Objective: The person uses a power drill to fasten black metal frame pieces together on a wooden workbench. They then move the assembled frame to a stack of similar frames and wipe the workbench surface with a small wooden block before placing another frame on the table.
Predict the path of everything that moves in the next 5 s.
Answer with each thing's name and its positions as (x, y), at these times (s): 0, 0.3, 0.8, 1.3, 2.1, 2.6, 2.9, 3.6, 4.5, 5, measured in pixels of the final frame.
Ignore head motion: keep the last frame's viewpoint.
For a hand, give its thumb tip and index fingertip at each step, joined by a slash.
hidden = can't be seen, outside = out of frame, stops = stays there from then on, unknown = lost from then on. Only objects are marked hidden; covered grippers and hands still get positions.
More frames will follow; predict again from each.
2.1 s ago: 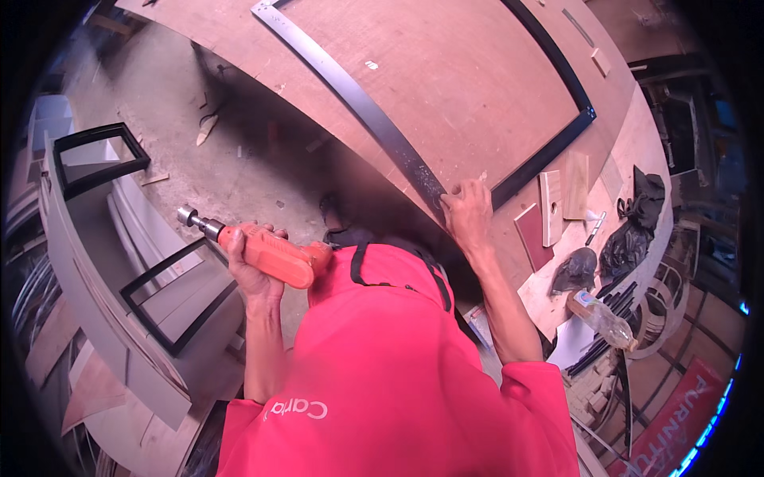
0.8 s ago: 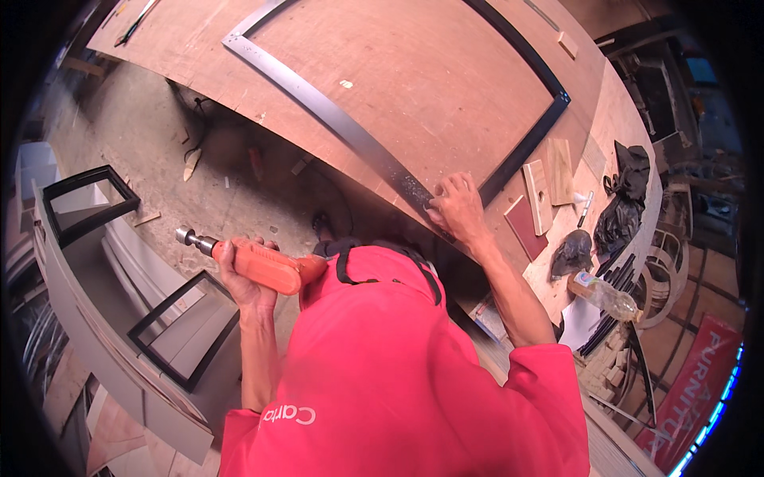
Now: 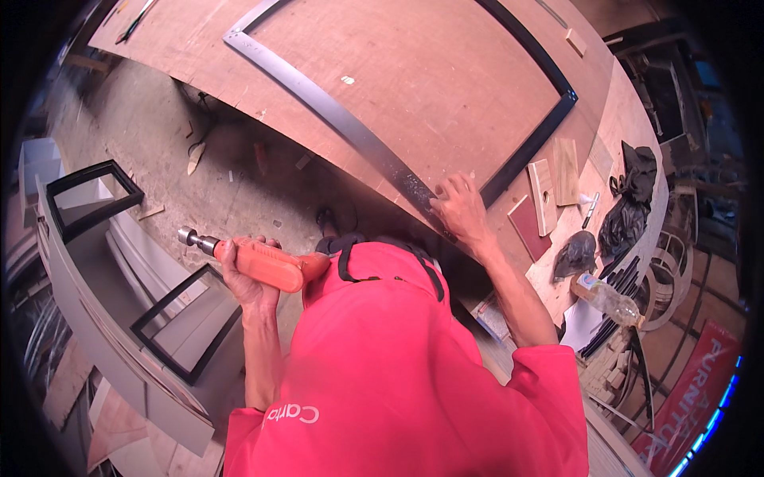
orange power drill: (259, 264) (258, 262) (253, 264) (255, 266) (250, 264) (247, 262) (243, 264) (243, 265) (245, 267) (223, 272)
small black metal disc: hidden hidden hidden hidden hidden hidden hidden hidden (452, 204) (379, 147)
left hand: (224, 243)/(243, 239) (224, 240)/(240, 239) (218, 245)/(235, 244) (219, 247)/(234, 245) (216, 244)/(231, 245) (212, 243)/(230, 240) (209, 245)/(226, 243) (211, 247)/(228, 246) (212, 251)/(230, 246) (190, 260)/(205, 258)
right hand: (436, 210)/(436, 205) (434, 209)/(437, 204) (438, 207)/(436, 204) (435, 210)/(432, 203) (426, 210)/(430, 203) (428, 207)/(431, 205) (429, 208)/(428, 204) (429, 214)/(429, 208) (449, 203)/(449, 199) (384, 135)/(374, 128)

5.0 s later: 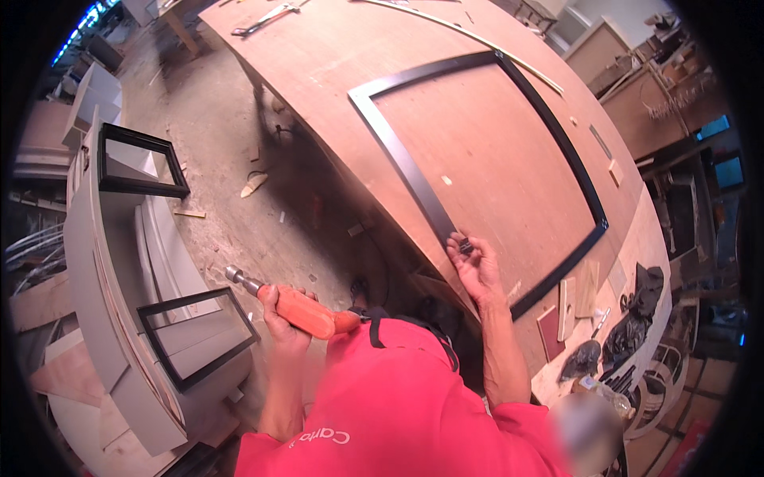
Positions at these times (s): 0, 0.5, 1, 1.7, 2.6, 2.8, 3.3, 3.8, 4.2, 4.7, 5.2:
orange power drill: (298, 310) (277, 321) (354, 290) (495, 237) (431, 167) (415, 155) (401, 133) (401, 127) (408, 121) (396, 113) (376, 97)
left hand: (269, 286)/(283, 290) (249, 302)/(263, 305) (325, 257)/(336, 263) (389, 180)/(382, 146) (348, 202)/(370, 189) (355, 164)/(354, 158) (389, 124)/(400, 130) (388, 122)/(400, 134) (394, 115)/(406, 132) (371, 104)/(375, 117) (394, 70)/(404, 70)
right hand: (472, 238)/(463, 229) (459, 59)/(435, 76) (371, 340)/(369, 270) (484, 269)/(497, 257) (409, 182)/(435, 191) (395, 164)/(428, 176) (378, 128)/(431, 153) (379, 118)/(425, 144) (393, 103)/(434, 138) (371, 106)/(417, 104) (359, 114)/(375, 105)

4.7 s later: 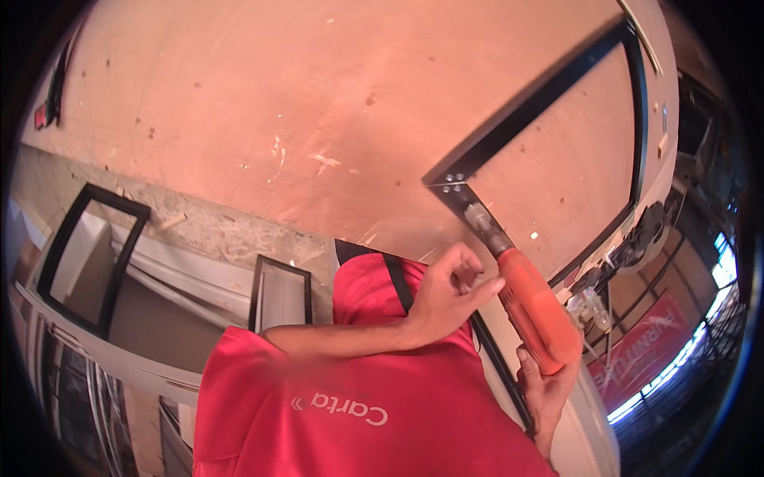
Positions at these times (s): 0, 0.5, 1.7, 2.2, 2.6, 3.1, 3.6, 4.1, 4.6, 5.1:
orange power drill: (532, 304) (511, 274) (516, 273) (519, 267) (518, 263) stops
left hand: (505, 291)/(497, 272) (561, 363)/(571, 335) (581, 342)/(586, 324) (581, 329)/(583, 316) (584, 328)/(583, 318) (591, 331)/(591, 312) (587, 330)/(589, 310) (586, 329)/(589, 308) stops
right hand: (519, 348)/(559, 320) (508, 364)/(520, 336) (529, 358)/(538, 325) (543, 345)/(555, 322) (545, 344)/(554, 313) (547, 342)/(549, 314) (554, 334)/(558, 311) (563, 326)/(562, 301) (560, 327)/(563, 305) (561, 327)/(570, 306)

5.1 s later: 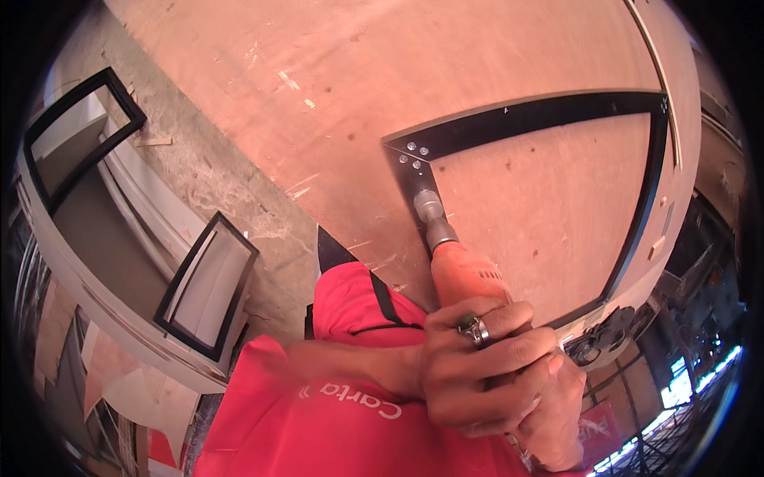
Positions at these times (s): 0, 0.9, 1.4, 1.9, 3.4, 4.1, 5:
left hand: (529, 382)/(543, 361) (526, 384)/(542, 362) (527, 382)/(541, 361) (530, 382)/(545, 359) (528, 374)/(546, 354) (529, 370)/(551, 353) (528, 360)/(547, 351)
right hand: (492, 384)/(512, 359) (493, 384)/(512, 356) (496, 382)/(513, 358) (493, 383)/(514, 357) (500, 386)/(514, 361) (502, 386)/(515, 359) (511, 387)/(518, 359)

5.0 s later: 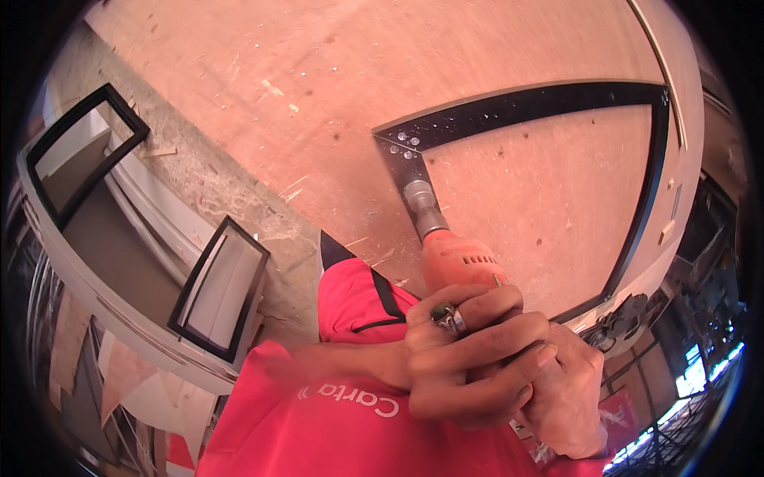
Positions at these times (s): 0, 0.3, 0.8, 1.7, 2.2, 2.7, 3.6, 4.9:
left hand: (521, 355)/(539, 347) (522, 352)/(544, 345) (525, 351)/(543, 346) (521, 357)/(541, 343) (527, 367)/(541, 344) (512, 351)/(541, 345) (518, 360)/(543, 342) (528, 345)/(555, 338)
right hand: (511, 381)/(516, 353) (507, 381)/(514, 356) (510, 378)/(514, 359) (512, 368)/(513, 355) (515, 368)/(514, 356) (519, 367)/(515, 357) (525, 366)/(522, 354) (522, 373)/(525, 349)

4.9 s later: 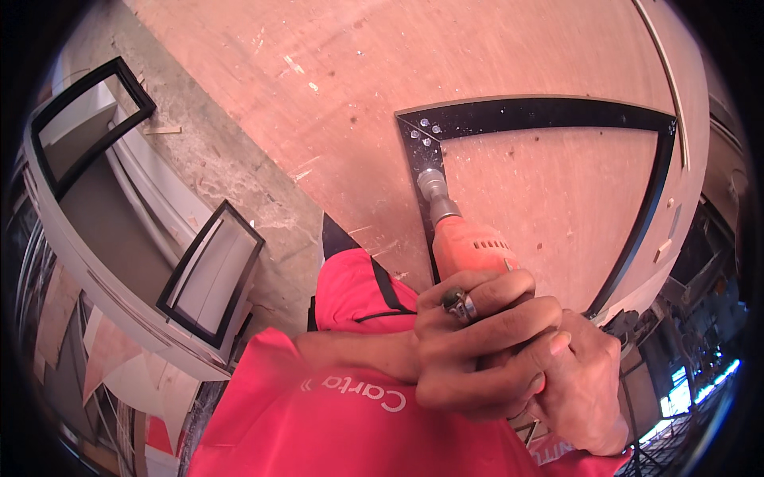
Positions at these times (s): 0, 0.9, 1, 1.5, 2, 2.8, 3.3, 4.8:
orange power drill: (469, 248) (470, 245) (471, 244) (473, 241) (474, 245) (471, 248) (474, 249) (277, 276)
left hand: (537, 336)/(565, 329) (541, 357)/(558, 329) (541, 357)/(562, 330) (549, 355)/(563, 325) (547, 367)/(556, 335) (531, 353)/(558, 329) (535, 354)/(558, 332) (245, 235)/(286, 214)
right hand: (522, 371)/(528, 344) (515, 362)/(526, 338) (514, 361)/(526, 337) (516, 363)/(528, 337) (509, 364)/(523, 334) (512, 354)/(530, 326) (511, 355)/(530, 326) (457, 198)/(460, 191)

